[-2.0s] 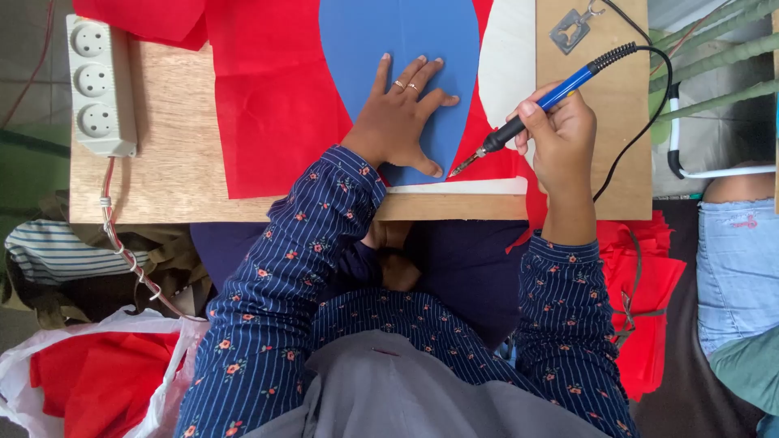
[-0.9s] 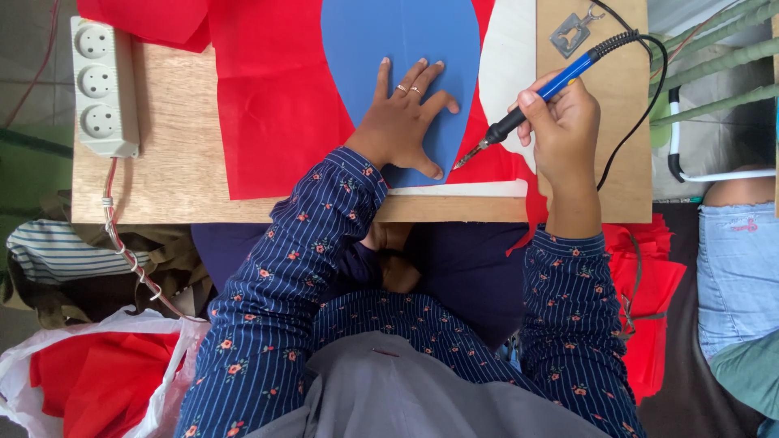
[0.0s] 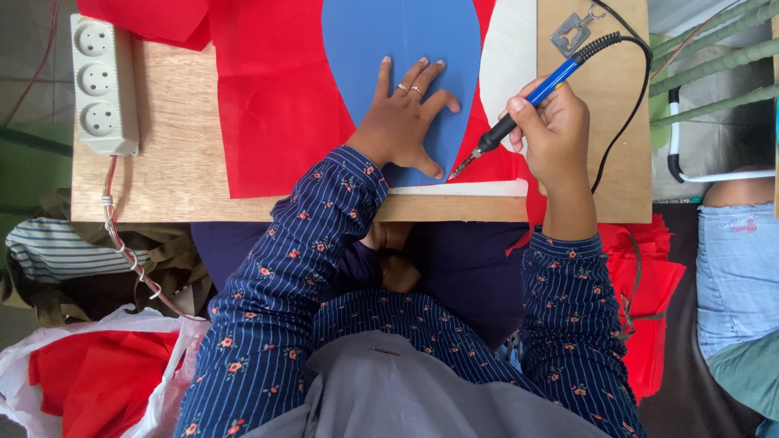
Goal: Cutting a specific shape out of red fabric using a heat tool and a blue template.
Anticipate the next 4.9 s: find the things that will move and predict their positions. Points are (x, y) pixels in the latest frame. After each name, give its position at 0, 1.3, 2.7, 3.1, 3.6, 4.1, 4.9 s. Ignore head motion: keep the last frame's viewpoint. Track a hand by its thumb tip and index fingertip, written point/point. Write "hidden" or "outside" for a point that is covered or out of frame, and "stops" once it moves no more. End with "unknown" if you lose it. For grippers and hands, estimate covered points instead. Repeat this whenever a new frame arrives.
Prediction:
blue and black soldering iron: (526, 106) (540, 97) (538, 90) (541, 85) (543, 81) (546, 74) (547, 58)
left hand: (440, 179)/(454, 108) (438, 178)/(458, 113) (439, 178)/(463, 93) stops
right hand: (512, 99)/(518, 101) (529, 87)/(532, 90) (524, 81)/(530, 83) (529, 74)/(532, 79) (531, 69)/(534, 75) (532, 61)/(537, 69) (534, 44)/(538, 52)

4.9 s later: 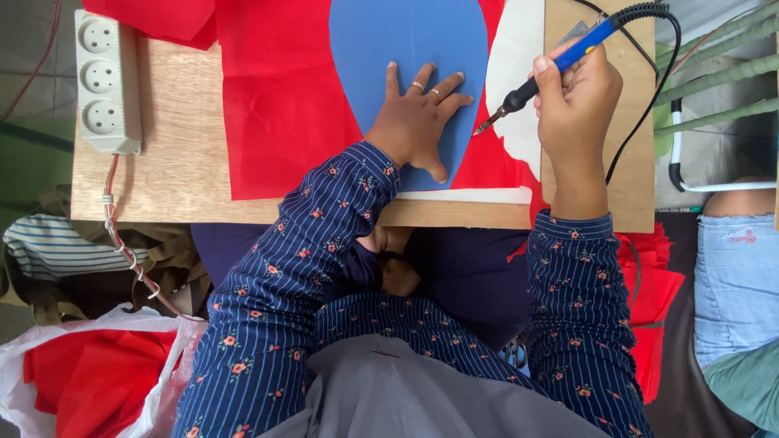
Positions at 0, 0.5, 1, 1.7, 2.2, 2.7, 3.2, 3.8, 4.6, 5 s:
blue and black soldering iron: (555, 68) (554, 60) (557, 56) (558, 52) (555, 45) (550, 51) (539, 59) (533, 76) (537, 72) (532, 81)
right hand: (543, 54)/(546, 61) (541, 44)/(547, 51) (546, 39)/(549, 49) (545, 39)/(550, 45) (545, 32)/(550, 36) (538, 39)/(543, 42) (523, 50)/(528, 55) (515, 66)/(520, 69) (522, 62)/(525, 64) (517, 70)/(520, 70)

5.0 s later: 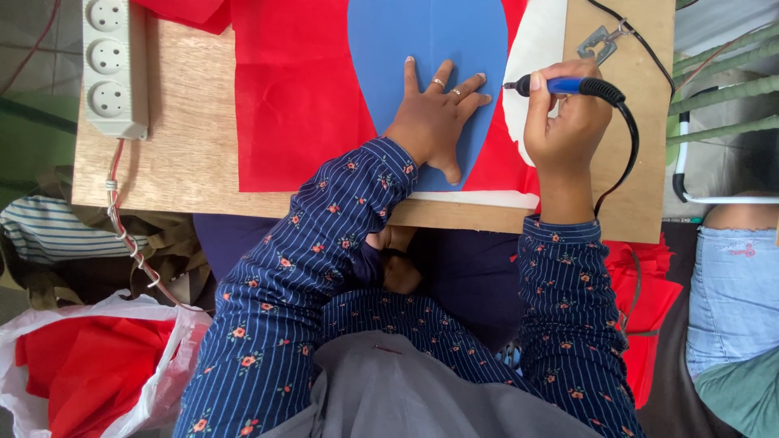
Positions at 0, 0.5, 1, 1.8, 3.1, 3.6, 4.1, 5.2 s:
blue and black soldering iron: (556, 85) (583, 105) (523, 168) (513, 168) (498, 192) (494, 203) (489, 215) (480, 242)
left hand: (456, 187)/(489, 96) (455, 188)/(488, 98) (473, 152)/(483, 97) (476, 148)/(486, 96) stops
right hand: (542, 73)/(545, 73) (567, 88)/(579, 87) (518, 156)/(522, 161) (507, 156)/(509, 164) (495, 177)/(495, 186) (488, 187)/(490, 196) (484, 200)/(485, 209) (473, 227)/(476, 235)

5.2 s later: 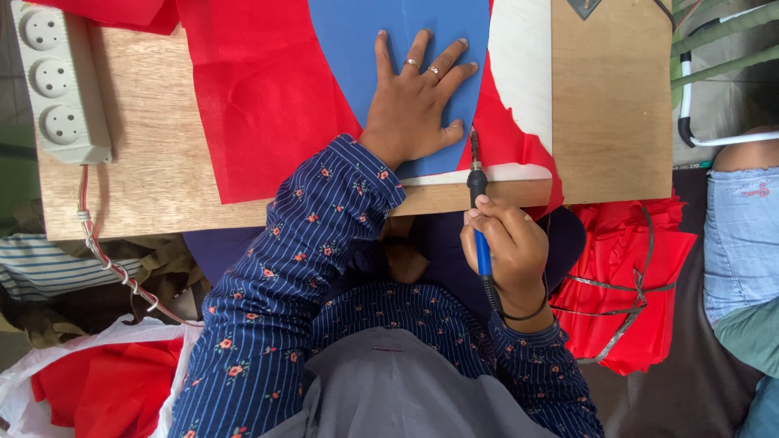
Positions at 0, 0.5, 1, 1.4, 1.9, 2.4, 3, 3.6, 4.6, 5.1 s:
blue and black soldering iron: (480, 225) (478, 243) (473, 255) (472, 265) (473, 267) (479, 273) (668, 125) (551, 114) (683, 76) outside
pointed red fabric scrap: (511, 144) (511, 144) (511, 144) (511, 144) (511, 144) (511, 144) (511, 144) (507, 135) (530, 108) (530, 108)
left hand: (469, 122)/(470, 64) (469, 122)/(470, 63) (470, 121)/(471, 62) (471, 121)/(471, 62) (458, 159)/(475, 60) (452, 161)/(472, 61) (450, 164)/(464, 70) (450, 163)/(465, 68) (453, 108)/(466, 73) (449, 72)/(455, 27)
right hand: (470, 210)/(474, 218) (467, 226)/(472, 240) (465, 238)/(470, 252) (464, 251)/(468, 265) (462, 253)/(468, 265) (467, 266)/(474, 278) (676, 125)/(687, 88) (496, 134)/(536, 132) (658, 64)/(656, 37) outside

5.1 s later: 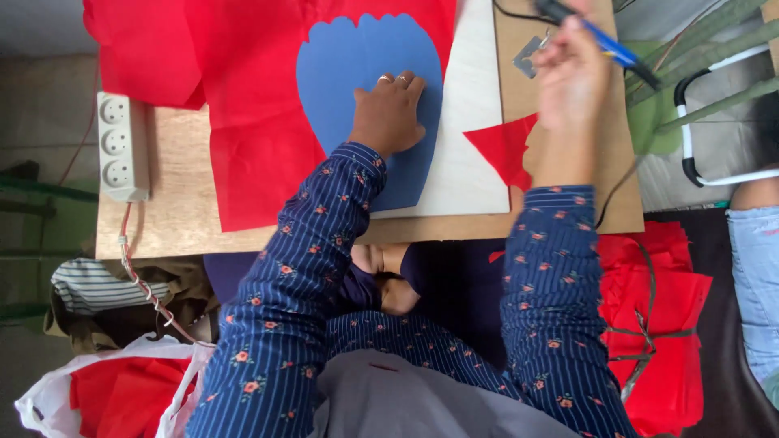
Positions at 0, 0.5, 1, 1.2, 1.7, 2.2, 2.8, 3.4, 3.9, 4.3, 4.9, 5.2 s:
blue and black soldering iron: (590, 33) outside (498, 8) (492, 14) (488, 16) (488, 16) (485, 24) (484, 35) (482, 45) (484, 49) (495, 51) (498, 50)
left hand: (416, 123)/(418, 89) (425, 95)/(418, 60) (418, 87)/(414, 59) (419, 81)/(414, 54) (420, 81)/(412, 60) (421, 83)/(414, 60) (421, 80)/(416, 52) (423, 81)/(416, 55) (425, 80)/(417, 53) (425, 80)/(417, 52) (433, 82)/(418, 49) (433, 83)/(419, 50)
right hand: (570, 21)/(570, 23) outside outside (488, 2)/(479, 9) (483, 4)/(475, 8) (483, 4)/(475, 7) (474, 10)/(472, 12) (472, 23)/(470, 22) (470, 32)/(469, 31) (473, 35)/(471, 35) (483, 36)/(480, 41) (485, 34)/(483, 41)

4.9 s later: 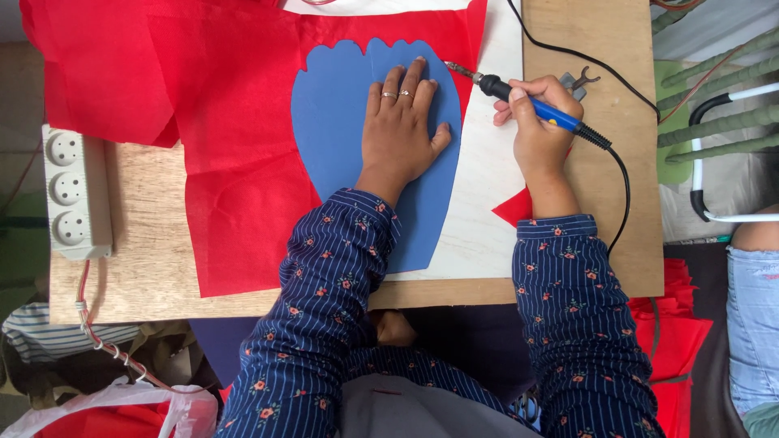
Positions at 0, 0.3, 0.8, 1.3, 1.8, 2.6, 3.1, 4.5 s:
blue and black soldering iron: (526, 103) (530, 102) (528, 107) (527, 117) (528, 128) (524, 149) (516, 163) (509, 199)
right hand: (514, 85)/(509, 88) (516, 83)/(513, 89) (517, 91)/(512, 92) (516, 99)/(511, 99) (517, 110)/(512, 109) (508, 132)/(511, 130) (504, 146)/(508, 144) (494, 185)/(500, 180)

